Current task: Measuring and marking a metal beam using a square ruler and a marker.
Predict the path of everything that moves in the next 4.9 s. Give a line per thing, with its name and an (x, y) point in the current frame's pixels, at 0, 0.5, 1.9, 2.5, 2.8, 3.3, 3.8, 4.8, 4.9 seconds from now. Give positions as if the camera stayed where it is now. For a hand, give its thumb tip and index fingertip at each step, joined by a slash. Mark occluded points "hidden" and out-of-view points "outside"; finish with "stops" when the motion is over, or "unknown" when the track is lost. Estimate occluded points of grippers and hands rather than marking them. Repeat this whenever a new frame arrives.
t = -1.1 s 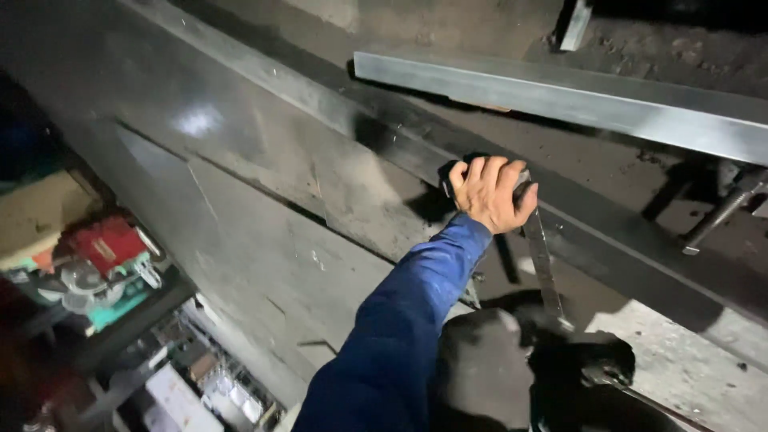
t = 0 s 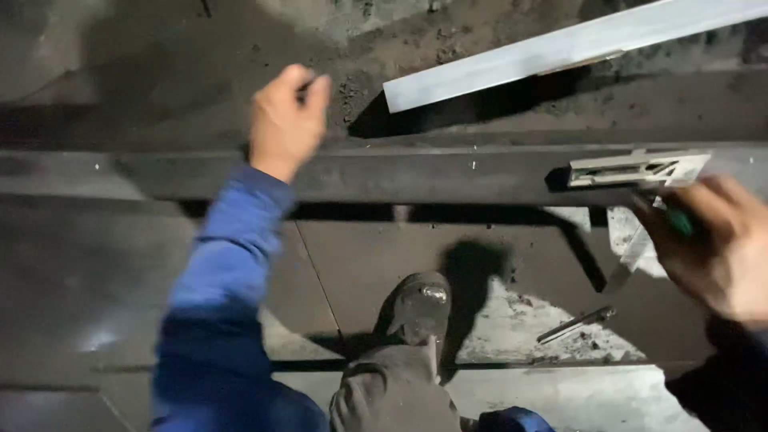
long dark steel beam: (420, 176) (425, 186) (351, 242) (412, 245) (425, 239) (445, 225) (454, 213) (455, 228) (458, 228)
metal square ruler: (642, 186) (642, 186) hidden hidden hidden hidden (580, 256) (574, 286) (574, 290)
green-capped marker: (677, 221) (595, 153) hidden hidden hidden hidden (609, 315) (584, 322) (576, 339)
left hand: (336, 84)/(326, 88) (336, 160)/(316, 148) (352, 245)/(335, 219) (328, 242)/(309, 217) (350, 253)/(312, 203) (401, 260)/(381, 182) (398, 249)/(380, 172) (403, 260)/(375, 187) (402, 259)/(376, 187)
right hand: (645, 213)/(644, 197) (560, 192)/(599, 126) unknown

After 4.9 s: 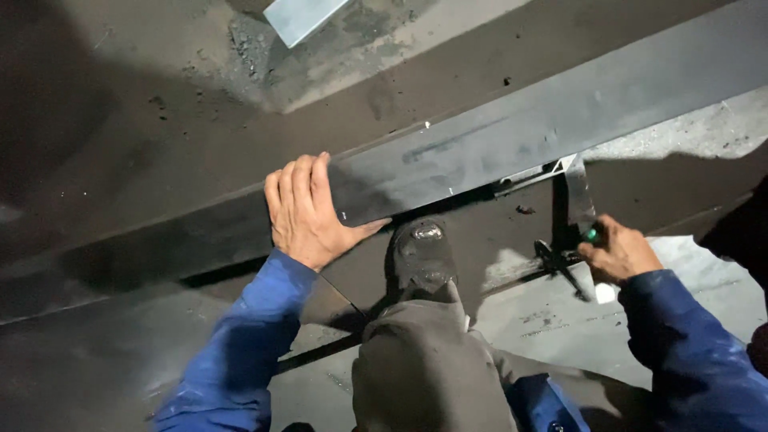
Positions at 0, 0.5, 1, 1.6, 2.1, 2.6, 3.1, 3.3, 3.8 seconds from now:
long dark steel beam: (426, 164) (442, 144) (450, 114) (446, 104) outside outside outside outside outside
metal square ruler: (577, 186) (571, 203) (574, 180) (656, 137) (666, 123) stops
green-capped marker: (594, 234) (606, 247) (619, 216) (706, 180) outside outside outside outside outside
left hand: (383, 220)/(324, 154) (369, 205)/(316, 135) (353, 188)/(310, 122) (320, 152)/(301, 113) (653, 13)/outside (640, 12)/outside (634, 2)/outside (631, 7)/outside (576, 11)/outside
right hand: (582, 245)/(599, 224) (597, 262)/(613, 247) (625, 226)/(632, 206) outside outside outside outside outside outside

